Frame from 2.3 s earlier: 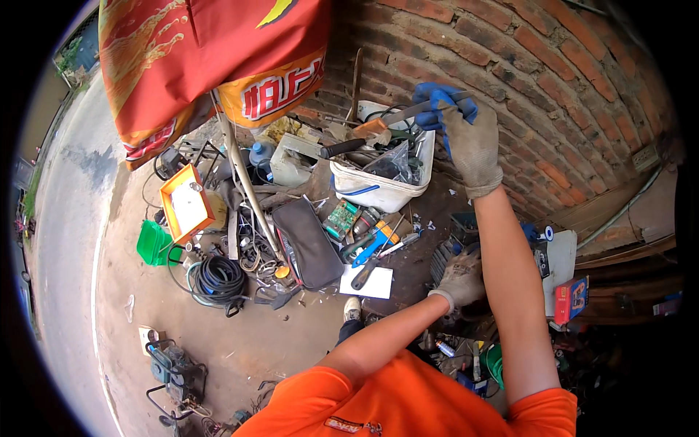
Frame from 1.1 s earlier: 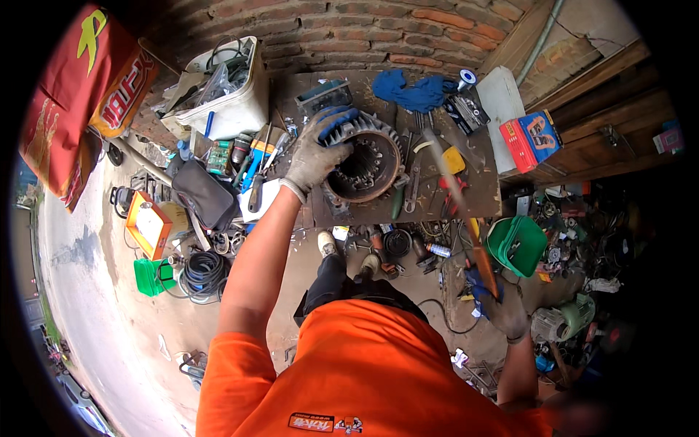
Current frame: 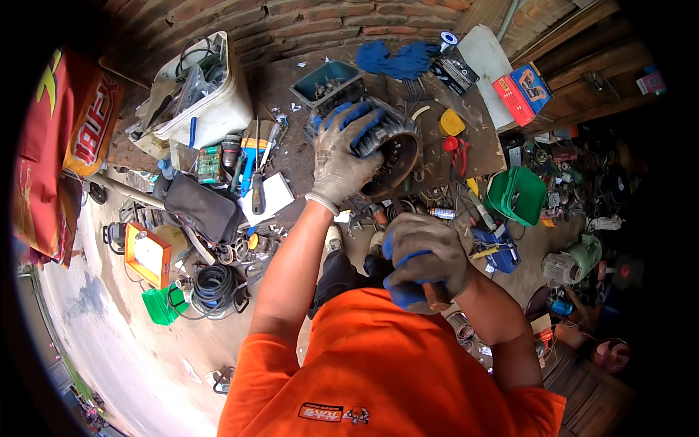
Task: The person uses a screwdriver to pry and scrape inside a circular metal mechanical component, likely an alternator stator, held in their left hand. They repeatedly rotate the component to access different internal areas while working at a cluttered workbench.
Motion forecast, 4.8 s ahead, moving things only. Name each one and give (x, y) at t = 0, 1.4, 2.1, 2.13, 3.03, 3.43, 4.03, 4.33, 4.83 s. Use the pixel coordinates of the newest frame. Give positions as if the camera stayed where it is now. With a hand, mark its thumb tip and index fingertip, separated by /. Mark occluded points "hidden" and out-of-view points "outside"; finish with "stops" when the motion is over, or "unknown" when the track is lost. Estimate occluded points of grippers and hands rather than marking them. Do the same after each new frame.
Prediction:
finned metal motor stator housing: (380, 149) (370, 142) (369, 137) (369, 137) (358, 131) (356, 132) (361, 133) (366, 137) (367, 138)
long flat metal tool with wooden handle: (421, 268) (456, 172) (370, 221) (381, 210) (475, 172) (461, 180) (472, 202) (460, 172) (450, 197)
left hand: (375, 154)/(377, 115) (349, 139)/(350, 101) (343, 135)/(345, 98) (343, 135)/(345, 98) (332, 124)/(333, 91) (329, 124)/(330, 91) (335, 131)/(337, 95) (341, 137)/(344, 98) (339, 137)/(340, 99)
right hand: (394, 301)/(398, 283) (423, 183)/(415, 196) (366, 225)/(360, 203) (368, 213)/(361, 194) (545, 201)/(514, 216) (532, 204)/(501, 222) (477, 238)/(451, 225) (528, 181)/(495, 192) (501, 234)/(465, 237)

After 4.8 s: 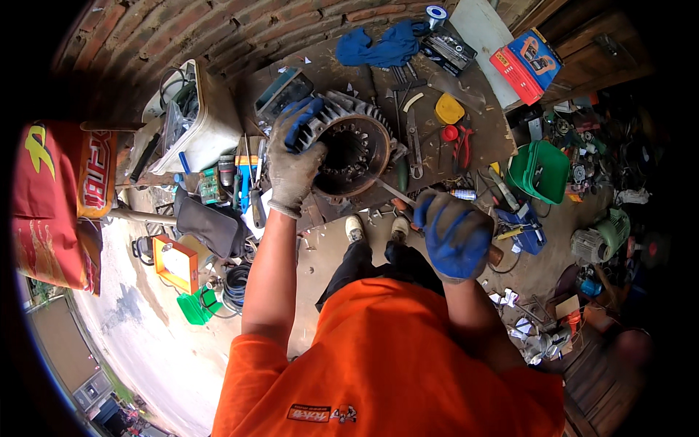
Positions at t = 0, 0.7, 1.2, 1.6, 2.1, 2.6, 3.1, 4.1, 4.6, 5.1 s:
long flat metal tool with wooden handle: (428, 214) (433, 211) (360, 214) (424, 216) (435, 201) (450, 240) (434, 221) (436, 227) (438, 229) (439, 268)
left hand: (317, 148)/(313, 108) (325, 155)/(319, 114) (335, 156)/(325, 118) (318, 150)/(314, 110) (314, 142)/(309, 105) (305, 130)/(302, 95) (306, 131)/(301, 94) (309, 137)/(306, 101) stops
right hand: (485, 258)/(449, 257) (440, 255)/(415, 249) (327, 220)/(345, 202) (403, 227)/(392, 228) (494, 241)/(447, 241) (466, 317)/(454, 277) (470, 305)/(447, 269) (480, 283)/(454, 277) (480, 299)/(452, 279) (429, 329)/(420, 295)

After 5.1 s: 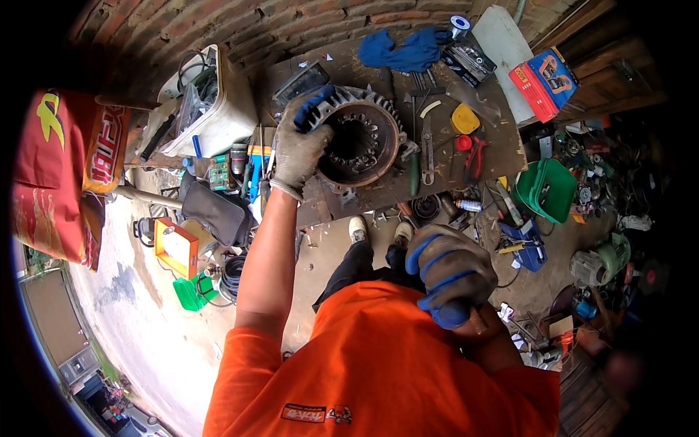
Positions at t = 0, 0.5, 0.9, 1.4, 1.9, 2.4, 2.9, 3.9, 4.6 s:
finned metal motor stator housing: (356, 139) (354, 137) (360, 141) (359, 146) (365, 148) (366, 150) (364, 148) stops
long flat metal tool with wooden handle: (446, 273) (441, 224) (443, 203) (427, 251) (443, 173) (439, 176) (421, 223) (449, 237) (449, 222)
left hand: (324, 131)/(323, 95) (327, 130)/(326, 95) (333, 137)/(334, 98) (334, 144)/(335, 104) (336, 148)/(335, 108) (338, 156)/(338, 113) (339, 150)/(336, 110) (335, 142)/(334, 102) (336, 143)/(333, 104)
right hand: (432, 332)/(425, 299) (499, 281)/(468, 280) (512, 224)/(482, 228) (408, 265)/(416, 255) (439, 253)/(419, 240) (495, 171)/(468, 188) (397, 204)/(394, 209) (465, 287)/(460, 284) (515, 251)/(484, 261)

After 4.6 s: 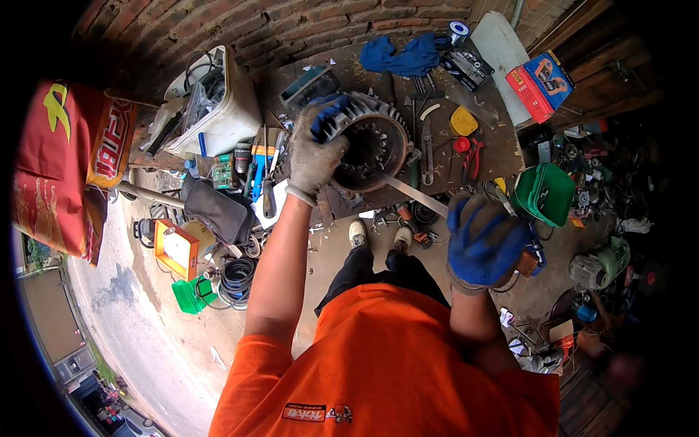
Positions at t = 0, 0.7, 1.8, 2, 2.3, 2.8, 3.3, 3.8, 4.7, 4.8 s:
long flat metal tool with wooden handle: (449, 214) (451, 210) (457, 243) (444, 234) (458, 245) (454, 242) (454, 239) (451, 233) (438, 230) (429, 220)
right hand: (514, 240)/(484, 252) (505, 232)/(475, 240) (464, 295)/(449, 276) (447, 285)/(439, 269) (459, 301)/(451, 278) (459, 293)/(445, 272) (464, 307)/(444, 272) (454, 282)/(442, 265) (420, 236)/(420, 236) (404, 231)/(410, 229)

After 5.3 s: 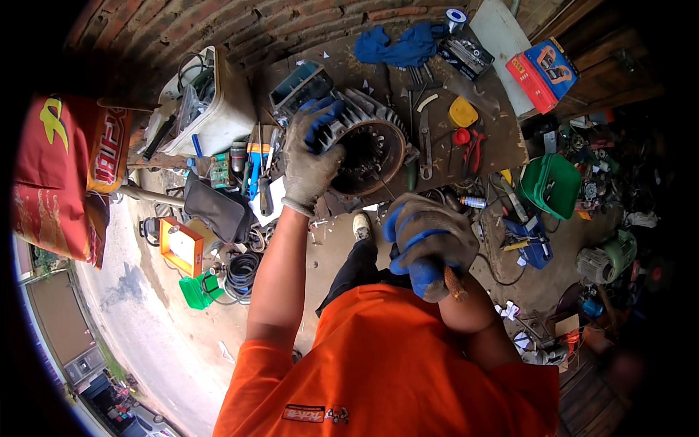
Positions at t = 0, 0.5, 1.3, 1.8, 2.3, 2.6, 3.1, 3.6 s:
finned metal motor stator housing: (360, 145) (362, 146) (349, 145) (347, 145) (351, 135) (356, 145) (351, 143) (349, 143)
long flat metal tool with wooden handle: (426, 251) (431, 258) (417, 244) (421, 240) (363, 208) (439, 244) (436, 251) (415, 244)
left hand: (336, 150)/(330, 110) (330, 155)/(328, 115) (314, 153)/(312, 110) (311, 154)/(308, 111) (319, 145)/(311, 105) (326, 152)/(318, 108) (322, 150)/(319, 105) (317, 146)/(309, 105)
right hand: (400, 264)/(409, 257) (394, 282)/(407, 266) (397, 292)/(399, 272) (409, 298)/(412, 274) (334, 213)/(342, 198) (421, 286)/(421, 267) (416, 297)/(416, 271) (388, 283)/(390, 256)

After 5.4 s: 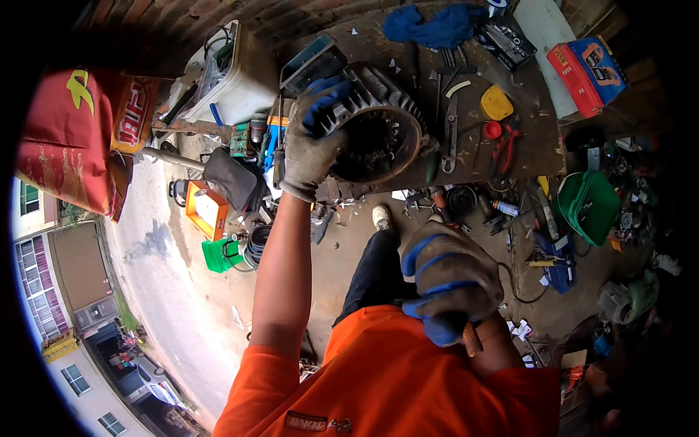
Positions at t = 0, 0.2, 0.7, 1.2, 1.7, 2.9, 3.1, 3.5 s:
finned metal motor stator housing: (371, 130) (373, 129) (381, 128) (383, 127) (379, 126) (361, 123) (369, 112) (362, 122)
long flat metal tool with wooden handle: (448, 282) (407, 296) (361, 257) (345, 248) (347, 229) (441, 139) (379, 175) (435, 141)
left hand: (337, 135)/(333, 92) (347, 129)/(343, 86) (364, 133)/(363, 91) (357, 136)/(356, 91) (344, 131)/(343, 91) (330, 117)/(328, 78) (331, 121)/(330, 83) (334, 119)/(333, 82)
right hand: (406, 334)/(417, 307) (361, 331)/(384, 312) (315, 265)/(344, 236) (309, 252)/(332, 232) (310, 238)/(318, 207) (391, 122)/(382, 131) (362, 134)/(359, 154) (387, 128)/(379, 143)

